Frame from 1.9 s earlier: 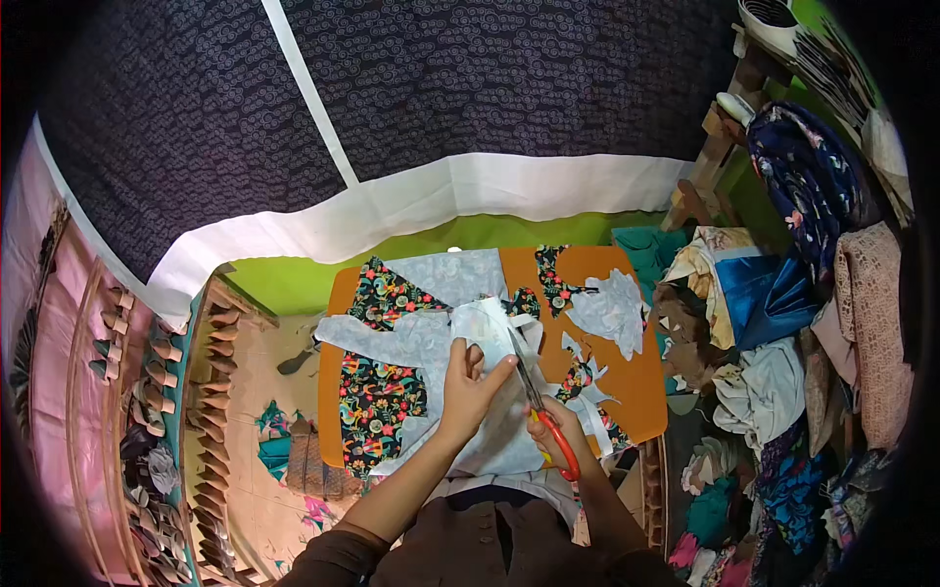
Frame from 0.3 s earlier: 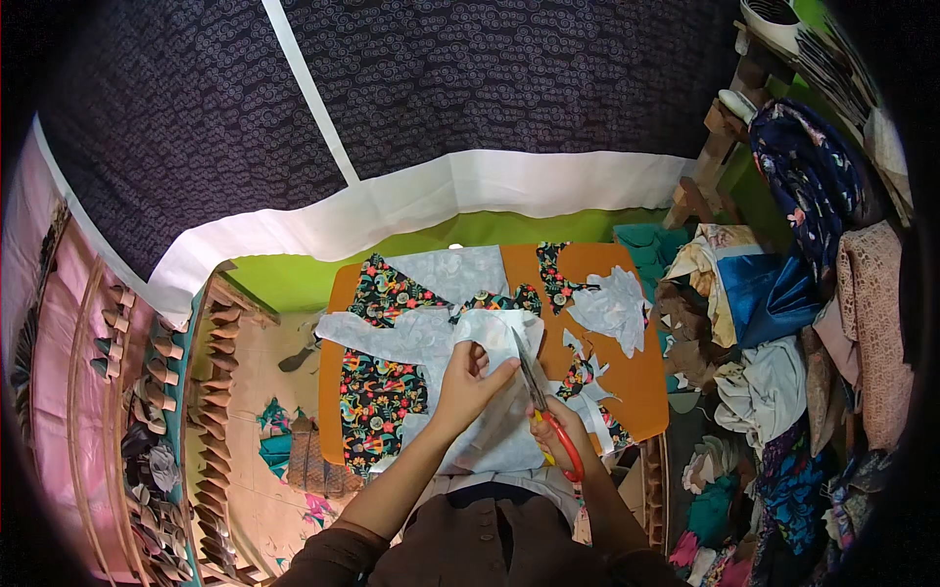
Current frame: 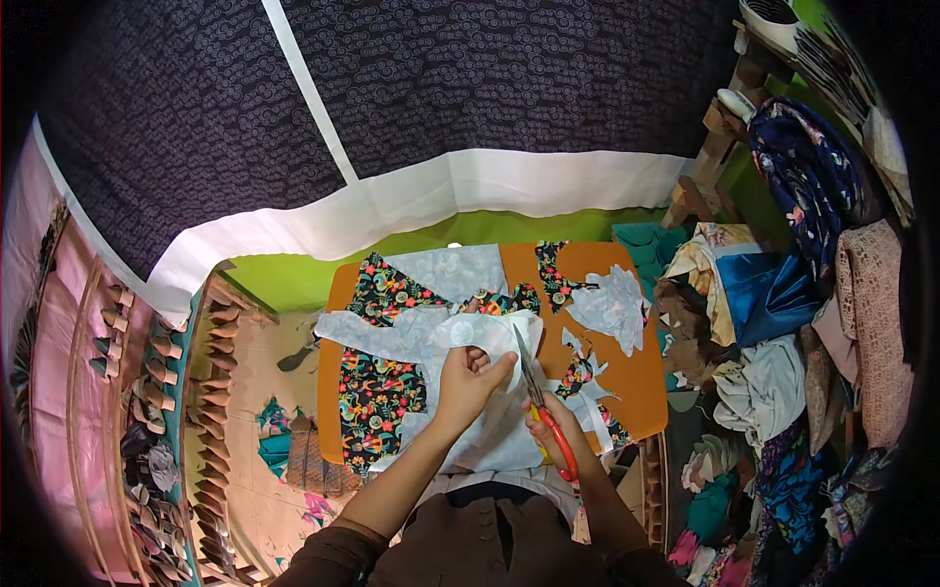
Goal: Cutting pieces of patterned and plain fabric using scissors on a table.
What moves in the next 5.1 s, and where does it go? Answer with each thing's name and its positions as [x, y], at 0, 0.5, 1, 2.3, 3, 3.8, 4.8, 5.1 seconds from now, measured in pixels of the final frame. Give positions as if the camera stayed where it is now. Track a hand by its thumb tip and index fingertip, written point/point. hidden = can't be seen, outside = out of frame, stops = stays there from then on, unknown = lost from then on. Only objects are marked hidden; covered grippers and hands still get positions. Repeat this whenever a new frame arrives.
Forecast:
small pale fabric cutout: [479, 333] [476, 335] [475, 339] [477, 342] [476, 340] [481, 350] [483, 361] [488, 367]
left hand: [509, 357]/[469, 308] [510, 366]/[476, 306] [506, 371]/[480, 310] [505, 362]/[478, 313] [500, 358]/[471, 316] [498, 371]/[468, 314] [500, 384]/[470, 318] [500, 396]/[471, 327]

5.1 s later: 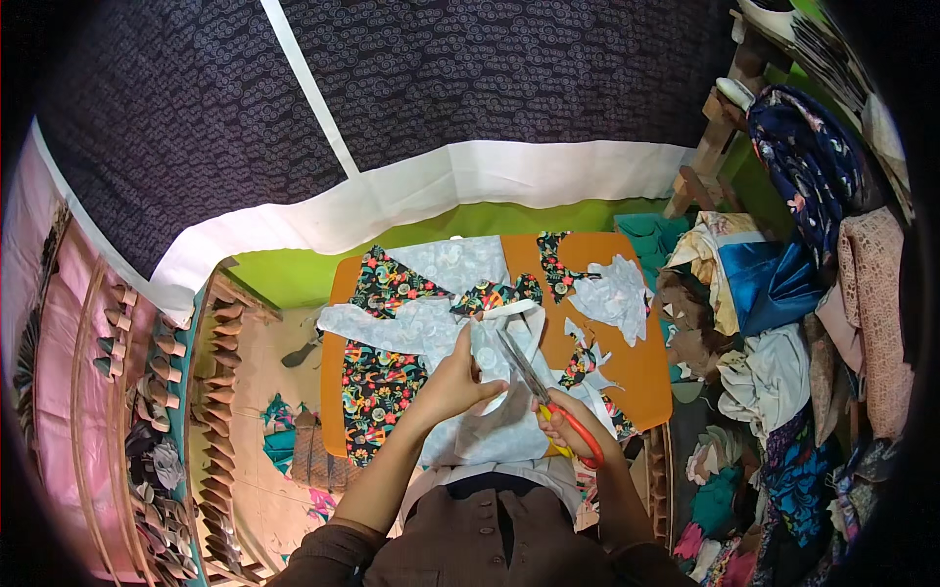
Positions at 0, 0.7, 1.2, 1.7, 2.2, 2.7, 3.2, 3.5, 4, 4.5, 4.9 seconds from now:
scissors with red and yellow handles: [540, 393] [547, 374] [518, 386] [524, 383] [522, 388] [520, 387] [521, 389] [521, 390] [539, 374] stops
small pale fabric cutout: [491, 357] [480, 344] [477, 344] [479, 346] [472, 345] [472, 342] [474, 346] [474, 347] [492, 361] [510, 368] [554, 377]
left hand: [502, 386]/[473, 316] [494, 358]/[453, 311] [493, 357]/[447, 308] [495, 359]/[446, 307] [490, 357]/[439, 307] [486, 355]/[436, 305] [488, 360]/[440, 300] [490, 362]/[441, 302] [483, 354]/[444, 317] [499, 351]/[469, 326] [549, 355]/[522, 337]
right hand: [544, 415]/[535, 412] [533, 392]/[553, 378] [510, 419]/[516, 383] [518, 408]/[518, 394] [509, 418]/[526, 384] [516, 413]/[521, 395] [514, 420]/[522, 395] [515, 418]/[523, 400] [536, 393]/[553, 375] [544, 395]/[555, 380] [554, 367]/[549, 368]

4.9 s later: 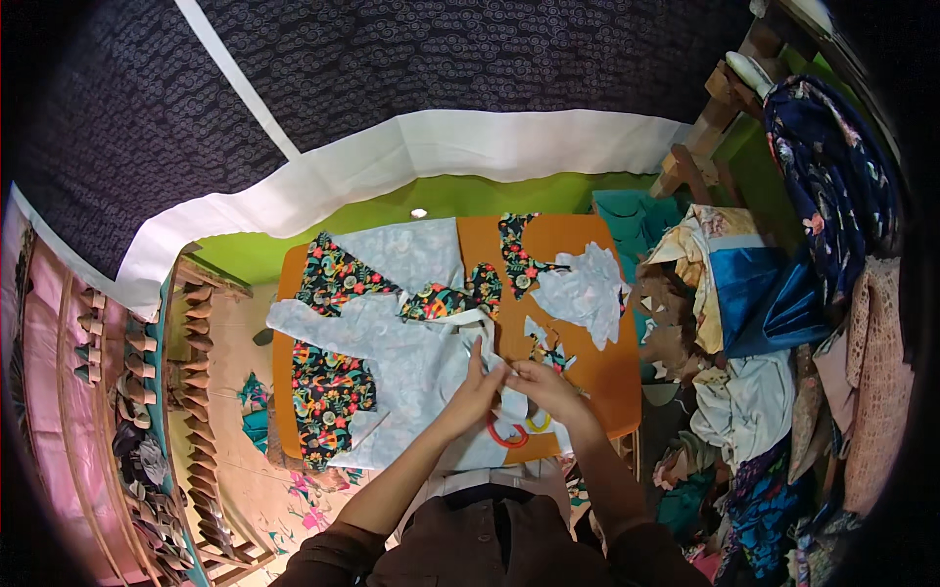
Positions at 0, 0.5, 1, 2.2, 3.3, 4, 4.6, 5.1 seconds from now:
small pale fabric cutout: [508, 387] [581, 324] [588, 303] hidden hidden hidden hidden hidden
left hand: [502, 367]/[475, 340] [547, 360]/[547, 359] [547, 290]/[552, 285] [422, 425]/[425, 415] [408, 414]/[416, 397] [392, 392]/[438, 400] [326, 283]/[343, 268] [366, 357]/[378, 344]
right hand: [509, 376]/[505, 375] [584, 328]/[580, 319] [614, 298]/[608, 291] [450, 410]/[461, 393] [462, 405]/[474, 399] [434, 408]/[412, 394] [421, 248]/[385, 245] [444, 339]/[425, 323]

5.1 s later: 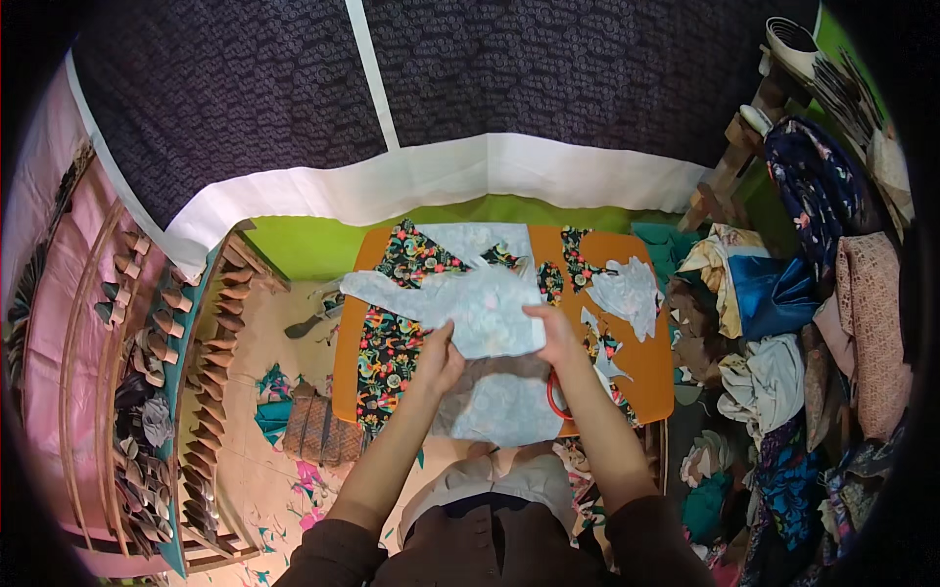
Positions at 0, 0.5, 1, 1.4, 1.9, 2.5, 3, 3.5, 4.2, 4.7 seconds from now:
scissors with red and yellow handles: [558, 379] [558, 379] [560, 360] [563, 363] [561, 364] [593, 336] [602, 345] [593, 398] [571, 403] [566, 410]
large floral fabric with pale reverse side: [455, 316] [461, 323] [457, 325] [456, 328] [455, 335] [455, 342] [461, 346] [470, 347] stops
left hand: [450, 320]/[460, 311] [475, 384]/[480, 377] [490, 405]/[488, 405] [521, 399]/[520, 402] [525, 387]/[517, 389] [522, 395]/[529, 396] [533, 394]/[533, 398] [536, 402]/[535, 406] [539, 407]/[533, 409] [543, 416]/[540, 417]
right hand: [528, 305]/[508, 295] [527, 378]/[520, 367] [569, 388]/[573, 363] [570, 393]/[576, 362] [584, 389]/[577, 359] [611, 366]/[607, 329] [617, 374]/[606, 341] [616, 406]/[607, 403] [590, 400]/[586, 410] [585, 405]/[582, 416]

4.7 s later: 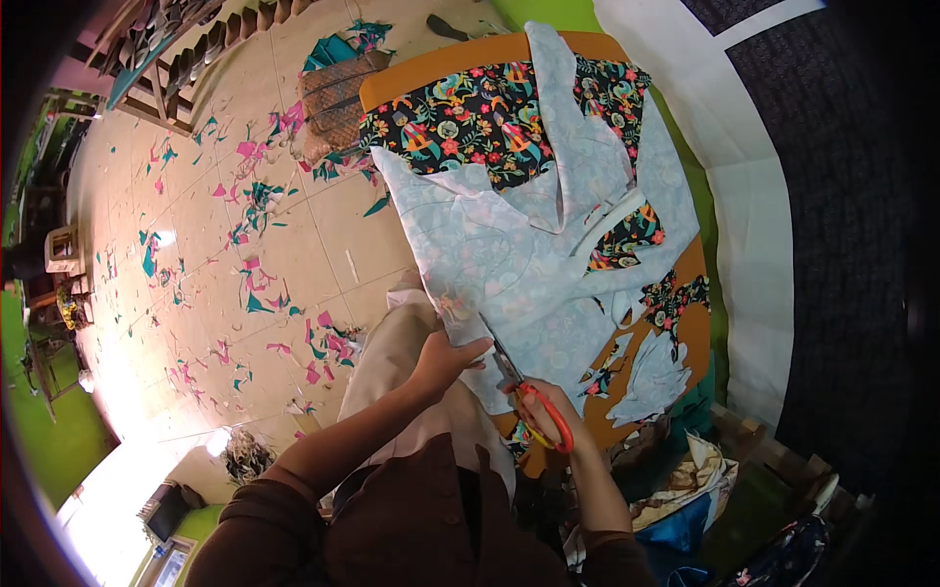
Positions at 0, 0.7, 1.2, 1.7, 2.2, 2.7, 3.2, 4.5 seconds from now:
scissors with red and yellow handles: [513, 379] [507, 379] [494, 374] [486, 367] [481, 362] [499, 351] [490, 348] [479, 348]
left hand: [489, 342]/[486, 335] [481, 350]/[475, 355] [461, 331]/[459, 325] [457, 335]/[452, 328] [453, 341]/[447, 327] [465, 292]/[465, 284] [464, 312]/[463, 301] [463, 305]/[462, 300]
right hand: [525, 396]/[505, 387] [526, 388]/[499, 396] [520, 395]/[485, 385] [507, 391]/[479, 382] [497, 386]/[469, 376] [515, 380]/[482, 364] [512, 384]/[469, 361] [499, 374]/[456, 365]

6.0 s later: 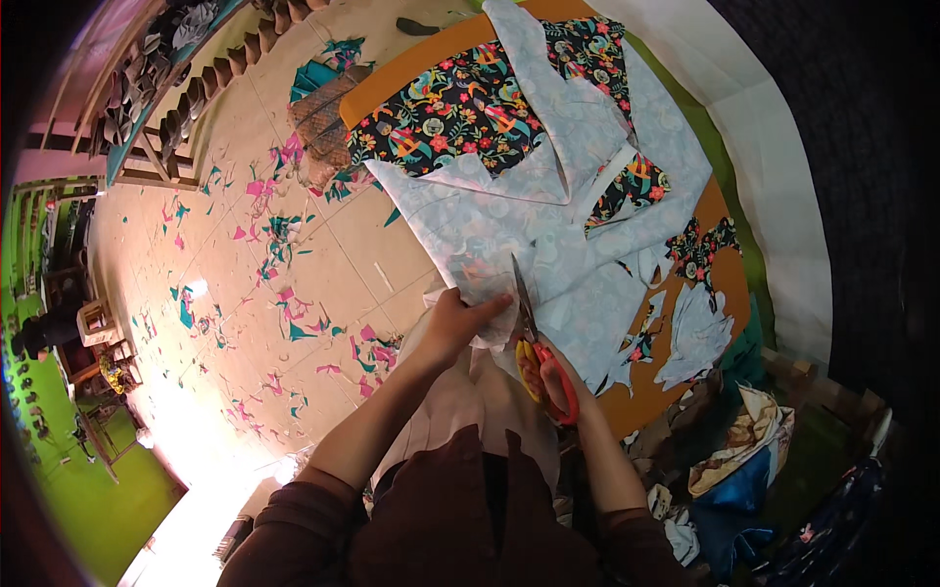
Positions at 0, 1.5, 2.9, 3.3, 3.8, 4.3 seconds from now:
scissors with red and yellow handles: [529, 326] [560, 327] [562, 336] [551, 332] [555, 331] [567, 333]
large floral fabric with pale reverse side: [532, 198] [532, 200] [534, 198] [537, 198] [542, 198] [556, 200]
left hand: [502, 296]/[495, 291] [505, 314]/[497, 302] [494, 288]/[506, 291] [523, 287]/[521, 289] [532, 301]/[522, 308] [537, 312]/[520, 294]
right hand: [551, 362]/[514, 346] [589, 369]/[552, 335] [579, 363]/[548, 352] [562, 369]/[538, 344] [579, 365]/[538, 347] [594, 370]/[543, 350]

